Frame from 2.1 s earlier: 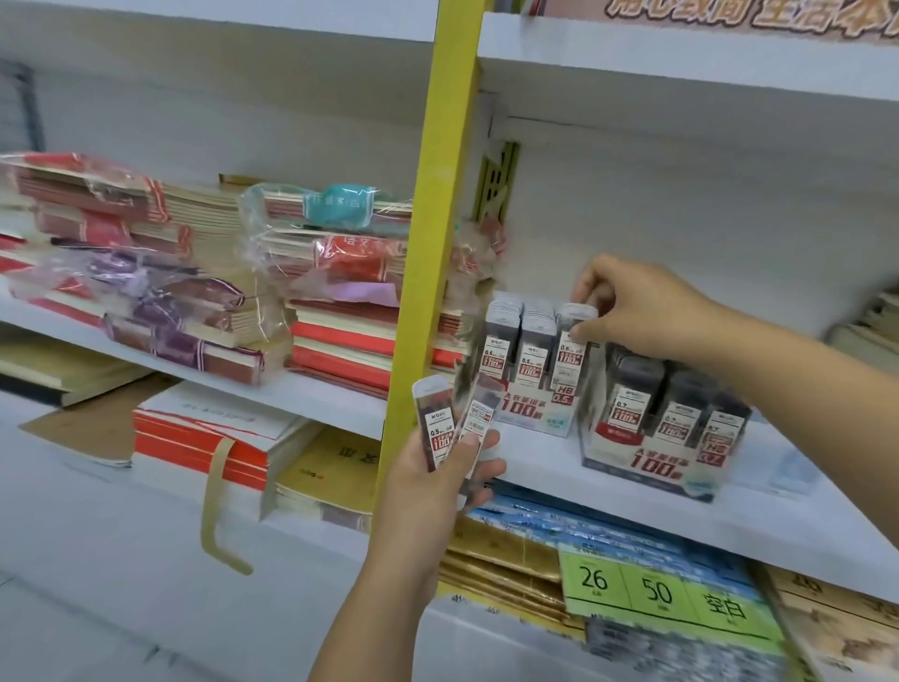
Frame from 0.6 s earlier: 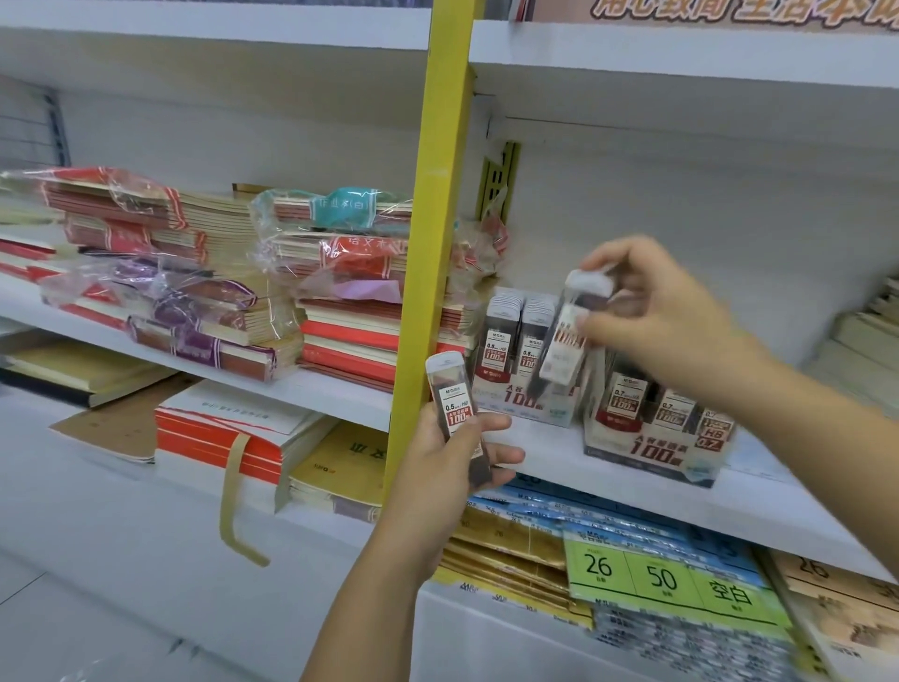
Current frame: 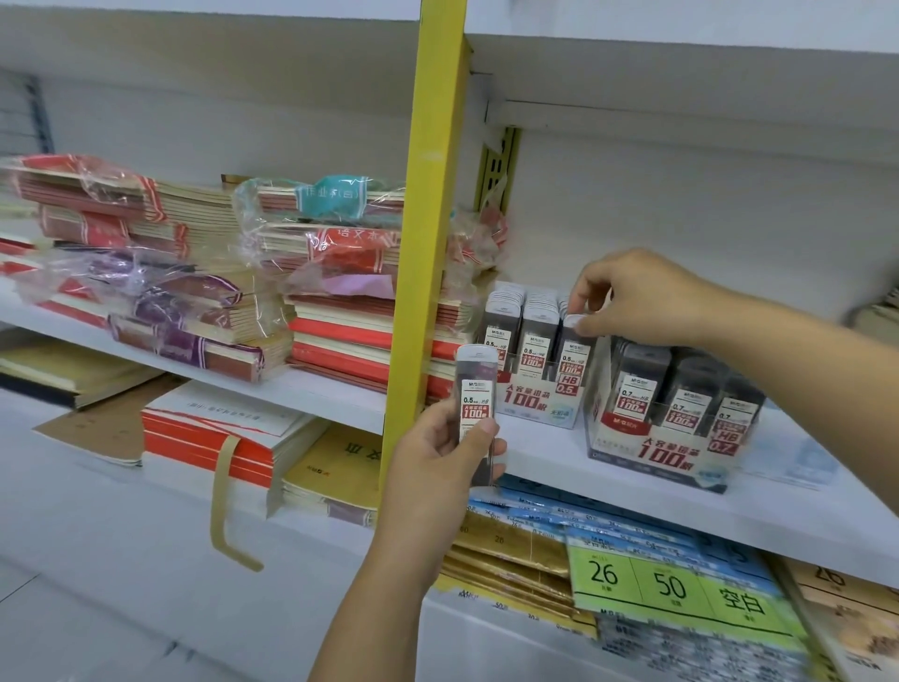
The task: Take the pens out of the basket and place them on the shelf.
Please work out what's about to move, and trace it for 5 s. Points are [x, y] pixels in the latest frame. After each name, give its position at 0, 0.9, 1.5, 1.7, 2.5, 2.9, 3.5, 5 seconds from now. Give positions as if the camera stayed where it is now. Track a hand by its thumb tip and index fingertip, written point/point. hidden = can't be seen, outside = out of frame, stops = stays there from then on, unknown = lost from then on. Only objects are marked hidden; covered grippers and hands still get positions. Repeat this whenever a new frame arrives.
pencil lead case with white cap: [476, 408] [592, 305] [574, 363] stops
left hand: [485, 418]/[489, 394] [550, 429]/[523, 364] [545, 438]/[527, 374] [538, 465]/[541, 420] outside outside outside outside
right hand: [570, 326]/[568, 314] [609, 265]/[587, 250] [578, 318]/[578, 308] [658, 290]/[657, 286] outside outside outside outside

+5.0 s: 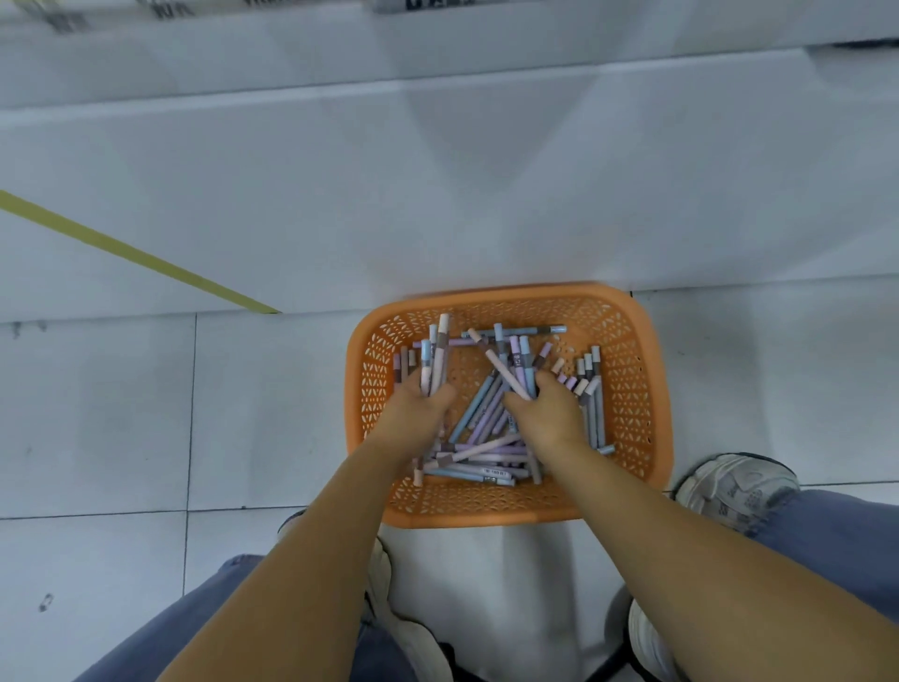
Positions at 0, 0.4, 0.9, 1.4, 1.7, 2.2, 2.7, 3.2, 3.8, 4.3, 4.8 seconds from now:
bunch of pastel pens: [475, 382] [496, 393] [550, 388] hidden hidden hidden hidden hidden hidden hidden hidden
pale pink pen: hidden [521, 357] [655, 368] hidden hidden hidden hidden hidden hidden hidden hidden
left hand: [455, 380]/[460, 385] [509, 381]/[514, 389] [582, 325]/[586, 376] unknown
right hand: [508, 390]/[512, 384] [516, 395]/[509, 394] [607, 398]/[582, 401] unknown

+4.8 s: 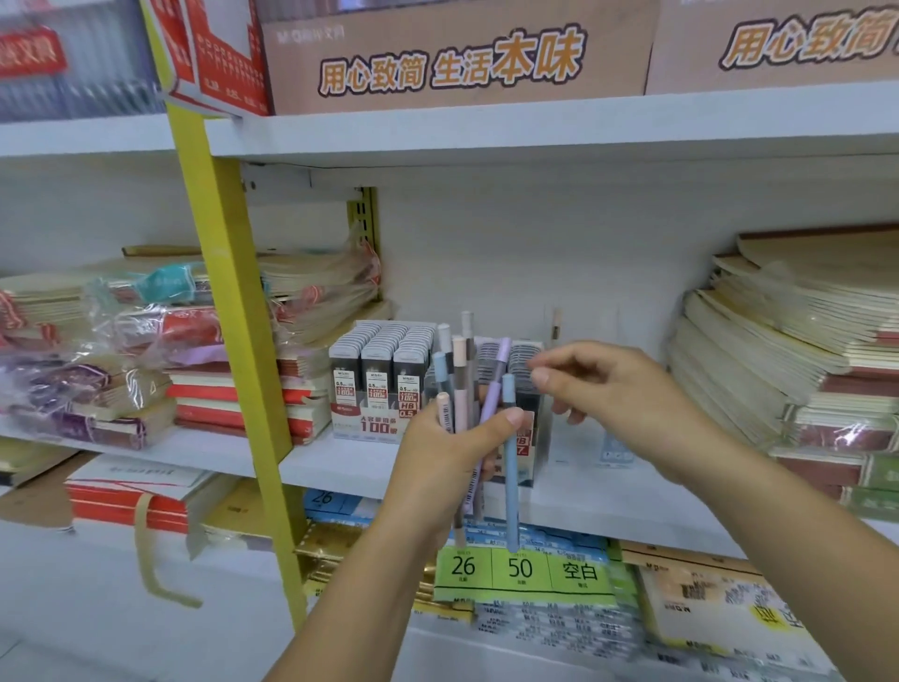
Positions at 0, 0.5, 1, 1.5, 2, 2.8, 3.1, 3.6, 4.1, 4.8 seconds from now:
bunch of pastel pens: [468, 426] [487, 432] [464, 414] [456, 413] [453, 411] [486, 419] [471, 428] stops
light blue pen: [511, 461] [554, 401] [581, 326] [568, 338] [568, 337] [569, 346] stops
lavender pen: [489, 415] [517, 422] [486, 408] [479, 405] [476, 403] [513, 415] [612, 309] [587, 336] [581, 336] [577, 345]
left hand: [524, 413]/[504, 411] [537, 420]/[532, 414] [498, 388]/[504, 388] [492, 386]/[498, 389] [486, 383]/[490, 386] [532, 398]/[532, 396] [512, 393]/[518, 405] [507, 391]/[512, 399] stops
right hand: [530, 375]/[523, 371] [573, 340]/[570, 341] [586, 304]/[591, 280] [570, 313]/[572, 293] [579, 308]/[571, 294] [518, 356]/[512, 338] [627, 270]/[626, 260] [589, 313]/[584, 303] [586, 305]/[583, 301] [583, 327]/[587, 315]

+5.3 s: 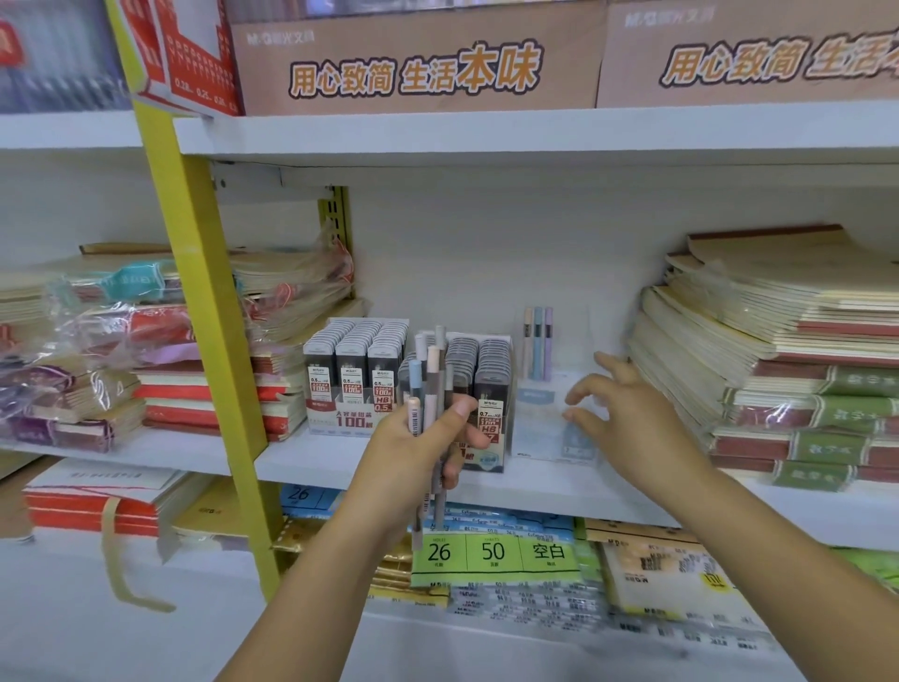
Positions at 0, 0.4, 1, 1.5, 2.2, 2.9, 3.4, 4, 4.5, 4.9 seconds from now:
bunch of pastel pens: [427, 433] [445, 449] [467, 427] [454, 412] [452, 418] [477, 417] [455, 406] [452, 411] [464, 421] [463, 420]
mauve grey pen: hidden hidden [575, 333] [560, 348] [564, 360] [560, 360] stops
whitish grey pen: hidden hidden hidden hidden hidden [536, 358] [502, 340] [504, 343] [570, 318] [580, 338]
pale pink pen: hidden hidden hidden hidden hidden [485, 385] [462, 375] [460, 377] [475, 387] [477, 387]
left hand: [465, 398]/[473, 406] [489, 413]/[494, 412] [502, 400]/[518, 399] [482, 382]/[489, 396] [487, 387]/[489, 409] [508, 376]/[521, 388] [478, 366]/[493, 372] [478, 370]/[492, 374] [500, 378]/[511, 398] [492, 386]/[494, 420]
right hand: [568, 414]/[567, 406] [565, 409]/[569, 367] [612, 277]/[607, 274] [552, 323]/[556, 319] [569, 330]/[567, 318] [577, 295]/[595, 272] [563, 330]/[566, 310] [551, 336]/[568, 325] [603, 262]/[605, 243] [580, 308]/[584, 294]

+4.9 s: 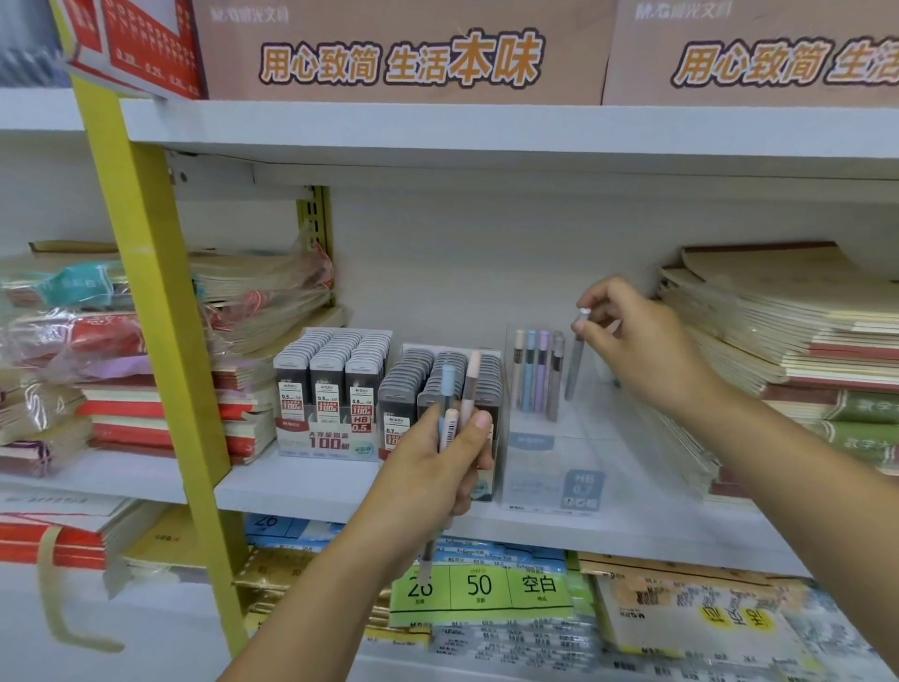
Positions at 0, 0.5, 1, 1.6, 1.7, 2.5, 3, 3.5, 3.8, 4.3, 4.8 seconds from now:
bunch of pastel pens: [449, 447] [443, 446] [473, 454] [439, 457] [438, 460] [432, 460] hidden hidden hidden hidden hidden
whitish grey pen: [576, 354] [567, 374] [566, 378] stops
pale pink pen: [466, 411] [463, 409] [493, 431] [550, 349] [533, 361] [519, 367] hidden hidden hidden hidden hidden
light blue pen: hidden hidden [471, 439] [448, 429] [448, 431] [441, 438] [544, 372] [539, 367] [531, 371] [531, 380] hidden
pale pink pen: hidden hidden [458, 491] [427, 493] [426, 492] [419, 496] [460, 483] [440, 473] [435, 476] [434, 477] [470, 457]
left hand: [482, 410]/[484, 447] [474, 405]/[497, 424] [511, 407]/[544, 416] [477, 415]/[503, 426] [476, 415]/[502, 426] [475, 425]/[500, 432] [504, 421]/[531, 423] [483, 433]/[501, 429] [466, 435]/[493, 435] [458, 431]/[485, 436] [482, 414]/[511, 416]
right hand: [576, 323]/[581, 308] [561, 337]/[573, 329] [504, 361]/[495, 337] [566, 294]/[567, 282] [543, 317]/[544, 308] [522, 328]/[515, 323] [591, 301]/[583, 305] [539, 331]/[541, 328] [533, 334]/[528, 331] [536, 342]/[530, 328] [498, 532]/[505, 511]

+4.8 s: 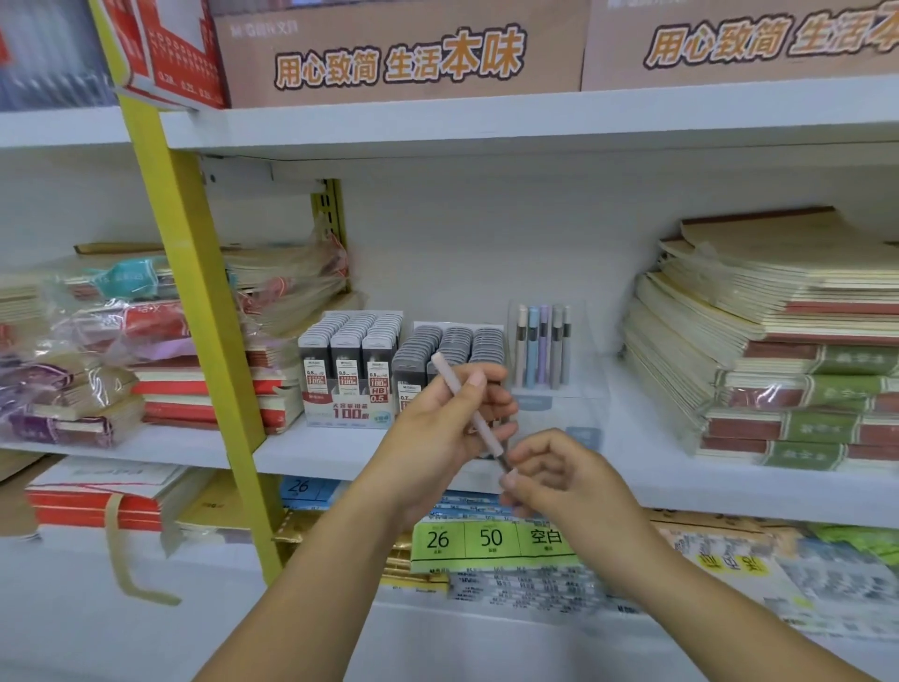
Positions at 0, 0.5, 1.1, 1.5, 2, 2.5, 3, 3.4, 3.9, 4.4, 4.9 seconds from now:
pale pink pen: [473, 415] [560, 377] [532, 341] [525, 347] hidden hidden hidden hidden hidden hidden hidden
bunch of mostly lavender pens: hidden hidden hidden hidden outside outside outside outside outside outside [506, 632]
left hand: [482, 375]/[509, 377] [527, 425]/[536, 409] [502, 423]/[504, 383] [500, 418]/[503, 386] [445, 564]/[454, 544] outside outside outside outside outside [515, 631]/[532, 611]
right hand: [500, 480]/[507, 462] [589, 346]/[573, 313] [528, 312]/[535, 303] [521, 324]/[528, 313] [551, 536]/[541, 529] outside outside outside outside outside [496, 598]/[493, 619]

